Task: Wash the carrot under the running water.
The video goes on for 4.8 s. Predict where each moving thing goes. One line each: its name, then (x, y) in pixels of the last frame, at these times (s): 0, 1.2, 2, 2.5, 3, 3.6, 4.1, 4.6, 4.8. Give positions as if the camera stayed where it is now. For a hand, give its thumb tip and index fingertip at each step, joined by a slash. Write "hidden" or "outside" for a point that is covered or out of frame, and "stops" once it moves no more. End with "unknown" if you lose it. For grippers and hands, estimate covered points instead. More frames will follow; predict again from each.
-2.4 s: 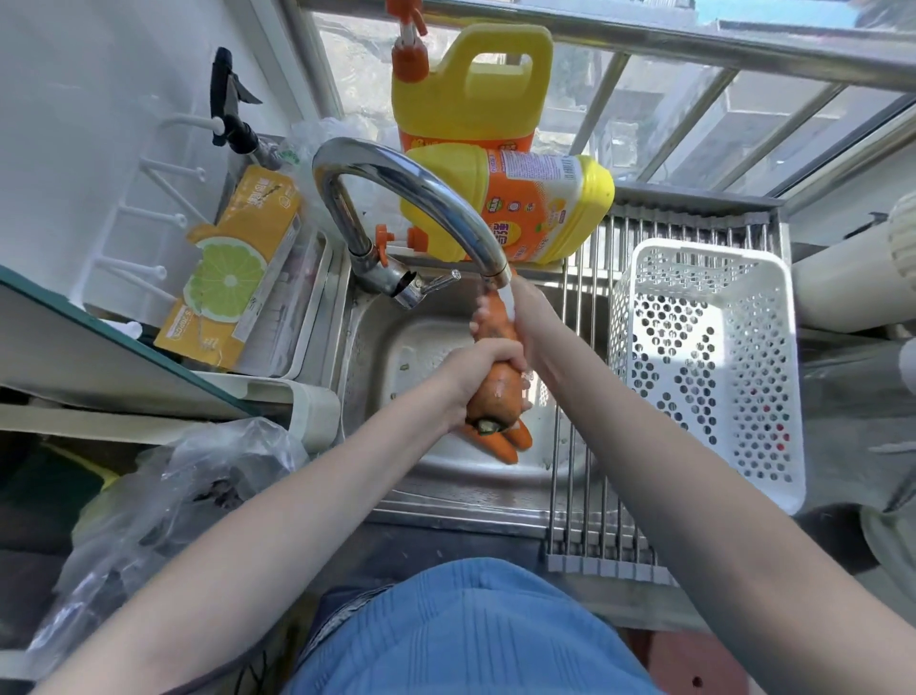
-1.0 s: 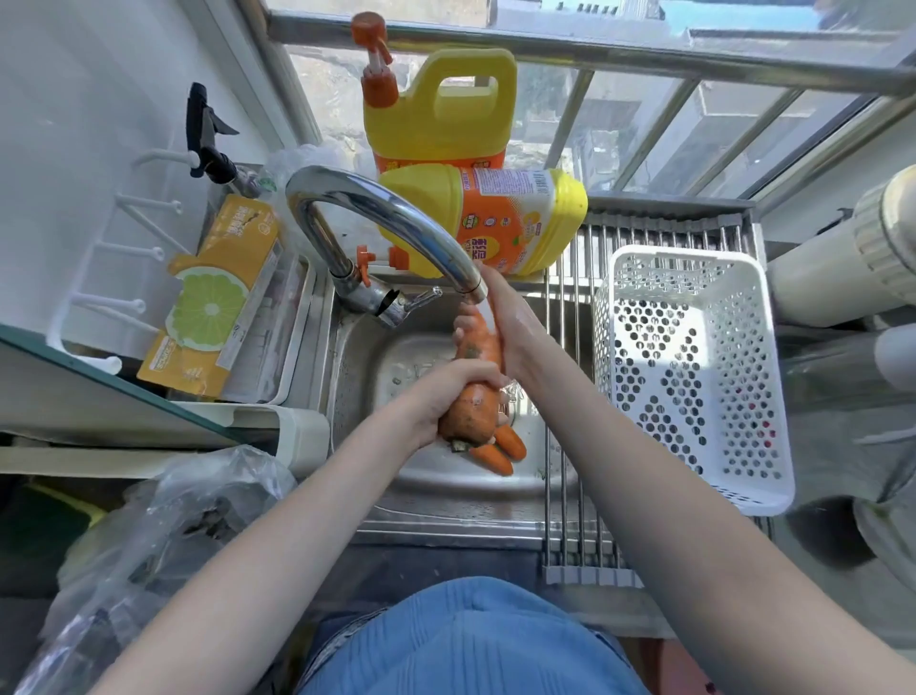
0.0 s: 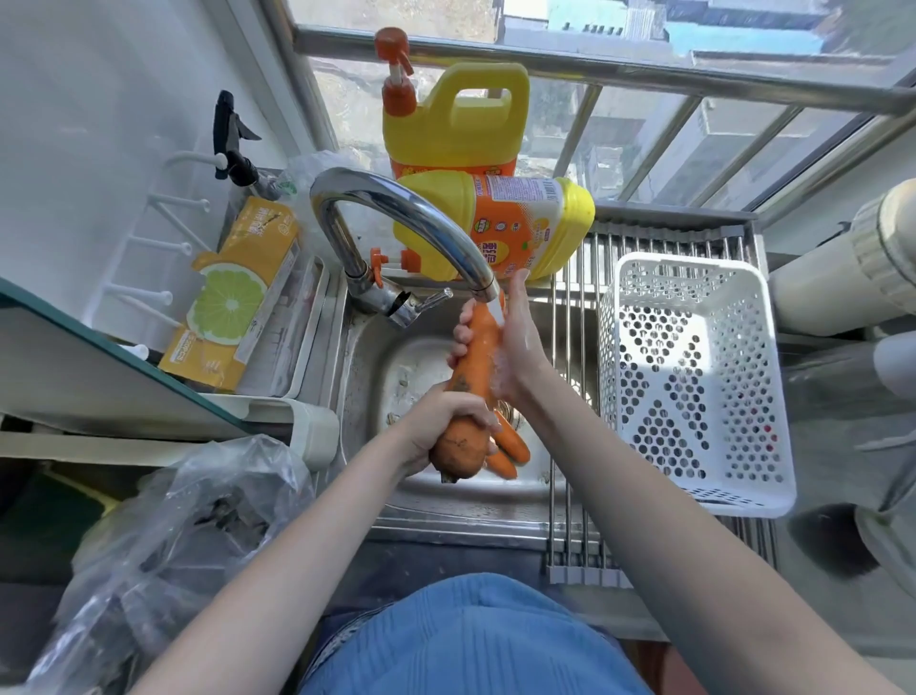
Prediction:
large orange carrot: (474, 384) (479, 374) (490, 377) (484, 382) (488, 372) (474, 329) (492, 362) (472, 344) (477, 367)
left hand: (491, 423)/(496, 416) (505, 406)/(517, 395) (510, 400)/(508, 401) (506, 418)/(504, 407) (515, 429)/(505, 414) (484, 384)/(477, 385) (514, 411)/(521, 400) (491, 398)/(478, 404) (500, 410)/(505, 411)
right hand: (516, 271)/(464, 325) (468, 341)/(453, 343) (457, 352)/(482, 332) (483, 282)/(483, 303) (496, 261)/(484, 296) (457, 304)/(480, 300) (487, 268)/(467, 294) (466, 310)/(493, 312) (458, 294)/(457, 323)

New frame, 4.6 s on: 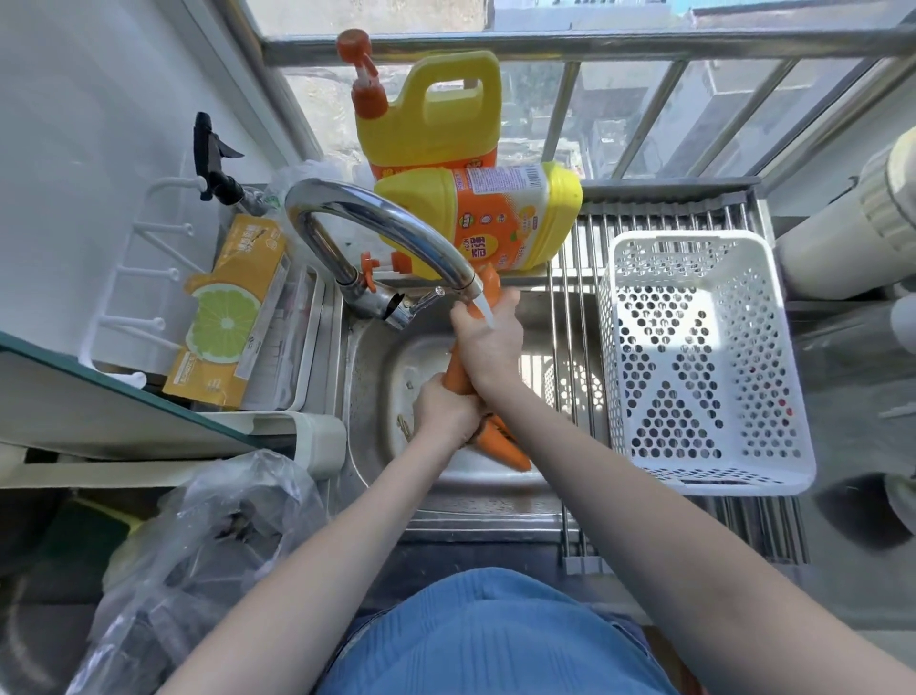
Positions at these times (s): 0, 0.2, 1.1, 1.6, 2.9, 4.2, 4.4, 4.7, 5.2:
large orange carrot: (468, 341) (474, 364) (484, 339) (469, 349) (475, 354) (467, 383) (466, 376) (480, 368) (470, 365)
left hand: (491, 393)/(479, 400) (499, 405)/(505, 407) (495, 391)/(475, 379) (470, 383)/(442, 368) (502, 397)/(497, 393) (486, 448)/(475, 426) (495, 430)/(484, 414) (500, 420)/(495, 407) (493, 415)/(485, 401)
right hand: (460, 307)/(488, 306) (449, 292)/(451, 321) (516, 327)/(493, 344) (498, 293)/(454, 329) (460, 277)/(453, 301) (485, 277)/(471, 300) (477, 288)/(449, 311) (461, 353)/(472, 321) (457, 349)/(464, 335)

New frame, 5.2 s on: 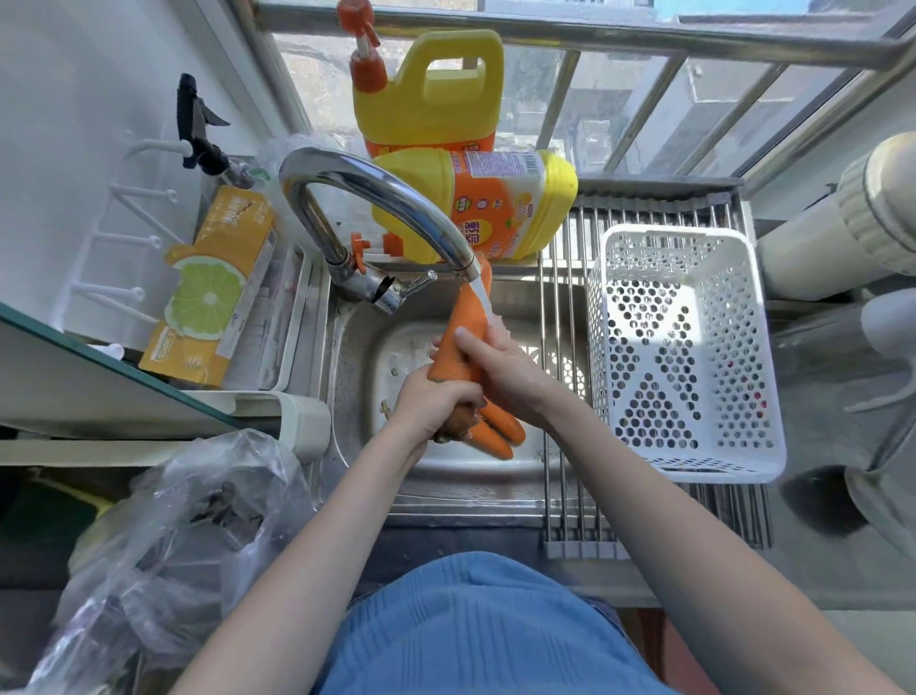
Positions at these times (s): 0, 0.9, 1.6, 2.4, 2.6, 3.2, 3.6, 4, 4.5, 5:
large orange carrot: (461, 351) (473, 347) (478, 344) (452, 361) (450, 369) (448, 388) (463, 384) (471, 383) (469, 384) (465, 394)
left hand: (483, 401)/(474, 387) (488, 402)/(478, 381) (509, 385)/(500, 383) (476, 404)/(463, 393) (474, 417)/(458, 400) (480, 438)/(470, 420) (502, 414)/(495, 389) (499, 408)/(501, 393) (490, 415)/(493, 402) (494, 425)/(489, 413)
right hand: (448, 334)/(455, 321) (477, 310)/(478, 326) (457, 279)/(460, 294) (458, 286)/(451, 283) (443, 305)/(443, 298) (435, 324)/(440, 321) (468, 292)/(446, 320) (473, 295)/(463, 317) (460, 319)/(457, 301) (461, 313)/(449, 319)

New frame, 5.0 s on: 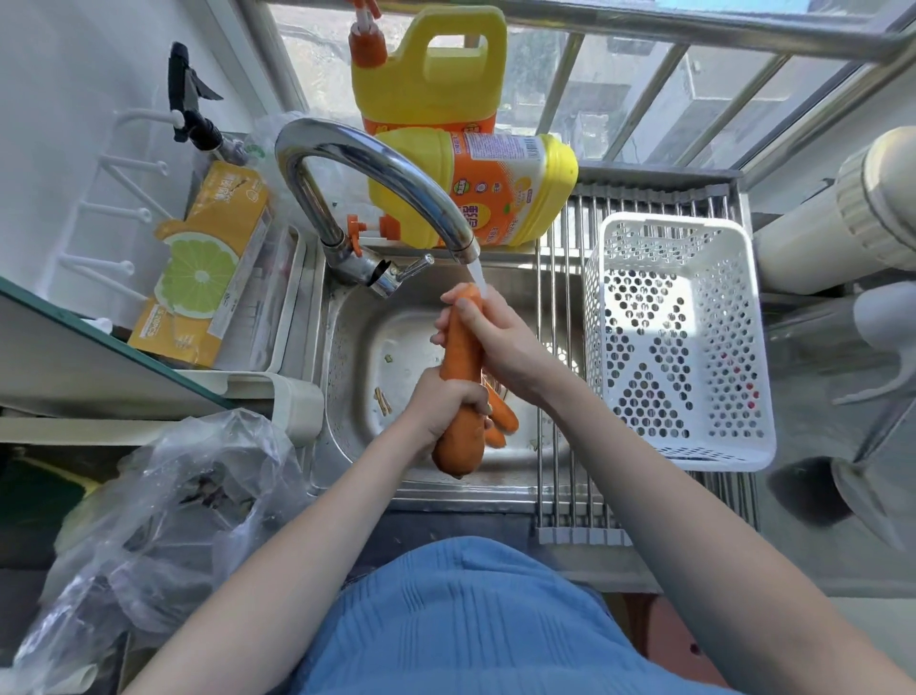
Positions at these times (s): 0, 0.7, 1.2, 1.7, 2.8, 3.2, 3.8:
right hand: (458, 296)/(446, 303) (512, 268)/(453, 300) (460, 293)/(453, 293) (459, 278)/(444, 276) (464, 278)/(447, 284) (474, 284)/(448, 291) (458, 287)/(447, 281)

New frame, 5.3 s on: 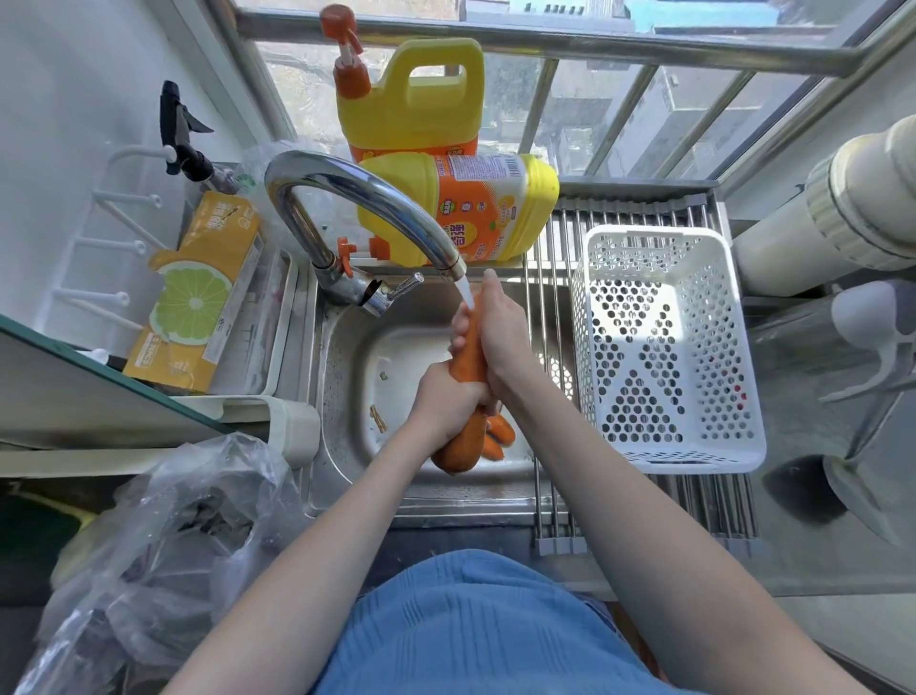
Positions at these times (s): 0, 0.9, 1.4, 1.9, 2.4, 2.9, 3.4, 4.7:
large orange carrot: (467, 378) (460, 363) (441, 366) (449, 356) (459, 377) (448, 325) (454, 365) (455, 362)
left hand: (482, 408)/(487, 404) (473, 383)/(462, 370) (459, 387)/(452, 381) (461, 360)/(459, 363) (489, 400)/(487, 391) (450, 333)/(446, 333) (468, 301)/(490, 348) (484, 400)/(481, 397)
right hand: (479, 271)/(457, 313) (520, 279)/(466, 302) (446, 325)/(453, 296) (448, 321)/(470, 312) (430, 269)/(448, 283) (450, 277)/(451, 293) (476, 229)/(426, 294) (488, 257)/(438, 264)

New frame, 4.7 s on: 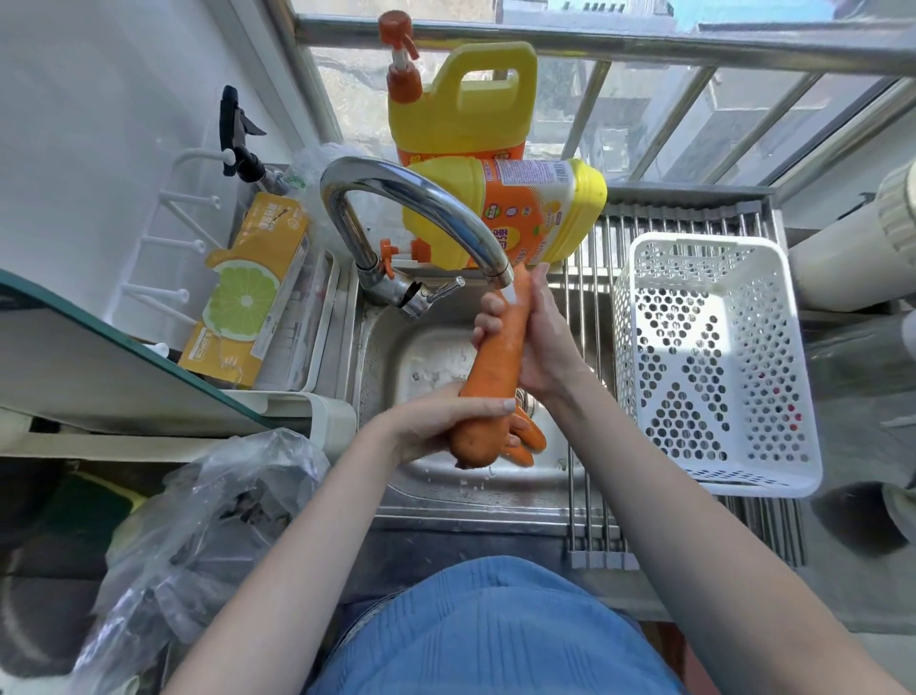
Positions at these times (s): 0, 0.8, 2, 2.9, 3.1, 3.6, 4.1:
large orange carrot: (495, 368) (503, 357) (500, 352) (504, 323) (486, 327) (501, 339) (494, 320)
left hand: (525, 409)/(520, 405) (522, 387)/(505, 370) (490, 346)/(523, 377) (461, 295)/(465, 309) (447, 301)/(447, 315) (454, 285)/(454, 313) (502, 372)/(505, 356)
right hand: (533, 263)/(482, 269) (528, 284)/(501, 283) (542, 253)/(531, 277) (573, 286)/(572, 300) (508, 306)/(536, 323) (485, 340)/(477, 308) (502, 327)/(464, 288)

